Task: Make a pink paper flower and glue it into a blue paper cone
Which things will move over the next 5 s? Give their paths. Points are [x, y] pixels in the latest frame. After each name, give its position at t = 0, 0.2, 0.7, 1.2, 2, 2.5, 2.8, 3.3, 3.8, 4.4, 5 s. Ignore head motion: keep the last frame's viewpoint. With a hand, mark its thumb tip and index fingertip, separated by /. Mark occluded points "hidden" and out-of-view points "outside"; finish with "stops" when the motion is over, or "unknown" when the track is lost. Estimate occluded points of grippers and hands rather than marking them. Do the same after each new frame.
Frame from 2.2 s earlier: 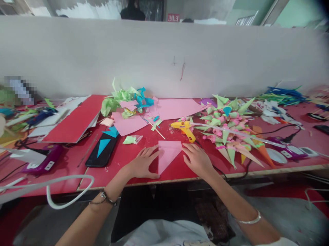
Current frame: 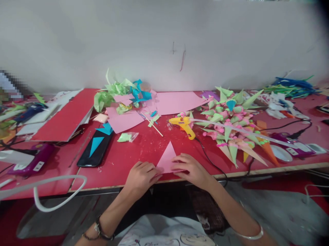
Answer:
left hand: [160, 174]/[160, 171] [159, 171]/[153, 173] [154, 166]/[159, 156] [147, 177]/[160, 171] [136, 178]/[154, 173] [139, 179]/[154, 173] [146, 165]/[155, 158] [162, 163]/[164, 156] [158, 162]/[160, 153] [160, 161]/[161, 151] [161, 160]/[161, 154]
right hand: [174, 173]/[170, 170] [172, 167]/[173, 168] [173, 162]/[174, 164] [173, 162]/[175, 165] [183, 178]/[173, 169] [182, 165]/[175, 153] [170, 165]/[160, 161] [175, 148]/[166, 155] [169, 146]/[165, 142] [167, 151]/[164, 150] [176, 155]/[170, 152]

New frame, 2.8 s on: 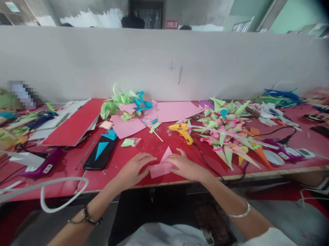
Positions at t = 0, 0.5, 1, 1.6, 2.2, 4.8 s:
pink folding paper: [164, 164] [171, 161] [171, 163] [168, 165] [169, 165] [156, 167]
pink paper strip: hidden hidden hidden hidden [171, 154] [128, 99]
left hand: [148, 167]/[157, 161] [163, 166]/[165, 160] [159, 165]/[161, 157] [161, 164]/[162, 156] [162, 164]/[162, 159] [136, 112]/[135, 108]
right hand: [170, 168]/[161, 164] [175, 152]/[167, 159] [169, 150]/[166, 147] [168, 155]/[165, 155] [176, 159]/[170, 156] [158, 172]/[155, 160]

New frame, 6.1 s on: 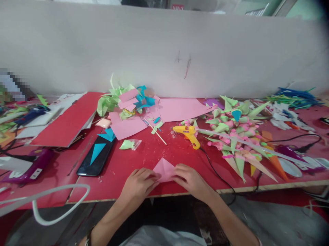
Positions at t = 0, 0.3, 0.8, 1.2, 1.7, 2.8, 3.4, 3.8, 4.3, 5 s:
pink folding paper: [164, 171] [164, 170] [163, 171] [163, 170] [163, 171] [164, 168] [165, 172] [165, 172] [167, 177] [167, 177]
left hand: [157, 181]/[159, 180] [154, 175]/[153, 179] [154, 170]/[150, 176] [152, 173]/[150, 175] [149, 172]/[155, 170] [146, 179]/[159, 166] [147, 181]/[159, 167] [147, 182]/[159, 166] [164, 190]/[165, 184] [145, 162]/[146, 160]
right hand: [172, 177]/[172, 180] [171, 169]/[175, 176] [173, 167]/[174, 173] [173, 168]/[174, 172] [173, 166]/[173, 171] [162, 187]/[152, 183] [195, 182]/[183, 178] [187, 178]/[180, 167] [170, 188]/[170, 190] [178, 169]/[177, 174]

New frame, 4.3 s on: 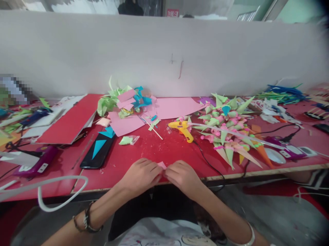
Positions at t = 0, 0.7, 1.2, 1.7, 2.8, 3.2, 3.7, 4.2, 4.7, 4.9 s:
pink folding paper: [162, 166] [161, 164] [164, 167] [156, 148] [152, 157] [153, 154] [162, 155] [161, 164] [160, 159] [160, 158]
left hand: [160, 177]/[160, 172] [141, 152]/[142, 151] [156, 158]/[150, 167] [144, 147]/[142, 157] [141, 146]/[144, 152] [150, 147]/[147, 150] [155, 149]/[155, 143] [153, 156]/[149, 161] [148, 155]/[146, 159] [150, 154]/[147, 157]
right hand: [164, 175]/[165, 177] [171, 156]/[171, 161] [167, 155]/[167, 161] [174, 150]/[171, 147] [166, 156]/[158, 153] [169, 164]/[157, 159] [161, 149]/[158, 152] [162, 155]/[164, 160] [187, 140]/[183, 142] [169, 149]/[165, 149]

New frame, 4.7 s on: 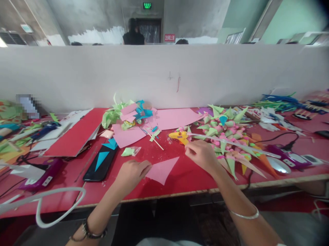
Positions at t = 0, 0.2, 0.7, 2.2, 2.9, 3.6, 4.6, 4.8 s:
pink folding paper: [162, 170] [162, 170] [163, 173] [161, 162] [155, 166] [160, 154] [159, 159] [160, 160]
left hand: [150, 167]/[147, 170] [152, 165]/[149, 168] [146, 163]/[145, 168] [147, 163]/[145, 167] [139, 160]/[146, 157] [158, 160]/[159, 160] [157, 165]/[157, 168] [158, 166]/[159, 165]
right hand: [187, 150]/[183, 153] [170, 160]/[166, 160] [166, 163]/[170, 171] [170, 152]/[164, 150] [167, 168]/[165, 164] [171, 158]/[174, 149] [160, 166]/[158, 164] [160, 166]/[159, 165]

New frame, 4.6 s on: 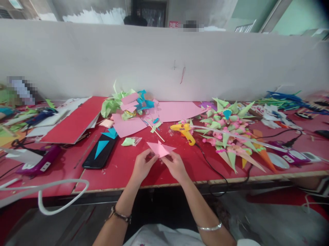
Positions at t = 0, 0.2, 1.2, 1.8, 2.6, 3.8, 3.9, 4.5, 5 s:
pink folding paper: [160, 150] [161, 150] [154, 157] [155, 158] [157, 159] [161, 158] [162, 164] [164, 159] [161, 156]
left hand: [158, 155]/[157, 158] [159, 156]/[160, 155] [160, 159]/[158, 160] [158, 157]/[161, 157] [160, 159]/[162, 161] [158, 159]/[157, 170] [159, 163]/[156, 174] [157, 160]/[158, 171] [155, 158]/[154, 172]
right hand: [161, 156]/[159, 155] [161, 156]/[159, 155] [162, 155]/[159, 156] [164, 154]/[163, 151] [166, 154]/[159, 156] [165, 156]/[162, 161] [162, 160]/[161, 164] [165, 158]/[167, 166] [162, 166]/[160, 162]

